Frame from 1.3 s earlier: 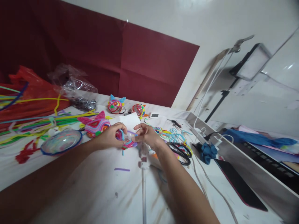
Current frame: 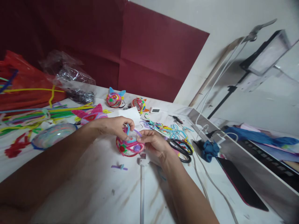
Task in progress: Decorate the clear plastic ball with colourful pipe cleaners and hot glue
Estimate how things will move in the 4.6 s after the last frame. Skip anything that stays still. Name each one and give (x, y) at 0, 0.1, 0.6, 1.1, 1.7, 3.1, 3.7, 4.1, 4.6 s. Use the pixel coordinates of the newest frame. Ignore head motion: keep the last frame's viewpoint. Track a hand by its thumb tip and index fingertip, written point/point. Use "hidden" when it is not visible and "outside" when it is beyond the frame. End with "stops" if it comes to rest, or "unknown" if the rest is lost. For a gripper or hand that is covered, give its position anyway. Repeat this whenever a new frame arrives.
left hand: (127, 139)/(130, 132) (127, 140)/(129, 133) (128, 138)/(132, 131) (126, 133)/(129, 125) (126, 133)/(128, 132) (124, 135)/(130, 134) (122, 141)/(131, 135) (124, 140)/(131, 134) (126, 141)/(130, 135)

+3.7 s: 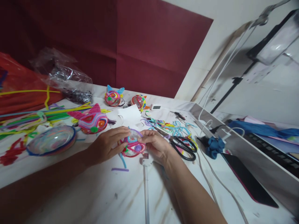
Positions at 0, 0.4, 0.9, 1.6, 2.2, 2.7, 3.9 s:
left hand: (123, 142)/(131, 135) (124, 141)/(132, 134) (126, 142)/(131, 135) (127, 141)/(129, 134) (126, 139)/(129, 136) (126, 139)/(129, 136) (124, 143)/(129, 141)

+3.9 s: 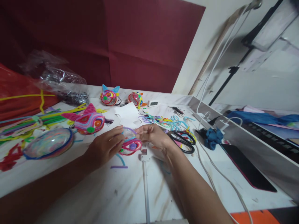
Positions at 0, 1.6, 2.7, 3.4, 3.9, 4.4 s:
white hot glue gun: (145, 153) (146, 148) (150, 142) (171, 133) (184, 118) (176, 123)
left hand: (121, 141)/(126, 139) (116, 143)/(129, 140) (115, 140)/(128, 137) stops
right hand: (134, 140)/(136, 134) (162, 158)/(152, 158) (157, 153)/(151, 137) (170, 138)/(166, 139) (183, 123)/(184, 126) (176, 129)/(171, 133)

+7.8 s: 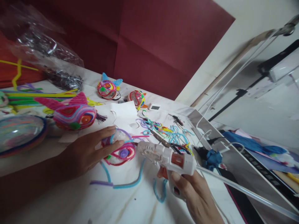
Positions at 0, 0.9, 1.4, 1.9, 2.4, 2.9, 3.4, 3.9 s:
white hot glue gun: (168, 160) (168, 159) (170, 159) (174, 158) (168, 158) (167, 159) (173, 158) (178, 152)
right hand: (174, 168)/(165, 163) (172, 167)/(164, 164) (174, 167)/(167, 157) (176, 168)/(165, 161) (171, 168)/(165, 158) (168, 169)/(162, 158) (174, 168)/(166, 156) (181, 161)/(167, 154)

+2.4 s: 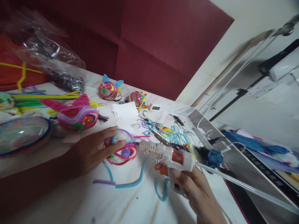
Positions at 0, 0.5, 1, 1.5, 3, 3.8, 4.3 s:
white hot glue gun: (169, 157) (168, 159) (174, 157) (179, 151) (147, 160) stops
right hand: (173, 167)/(166, 158) (170, 168)/(163, 157) (176, 167)/(167, 155) (182, 159)/(168, 153) (135, 138)/(135, 138) (135, 145)/(139, 138) (134, 143)/(137, 137)

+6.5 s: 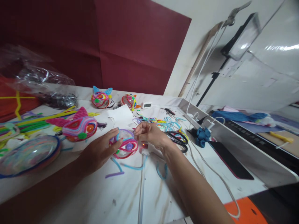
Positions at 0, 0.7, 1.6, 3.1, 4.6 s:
left hand: (111, 146)/(122, 144) (112, 147)/(122, 143) (111, 148)/(123, 143) (110, 147)/(120, 142) (121, 139)/(119, 131)

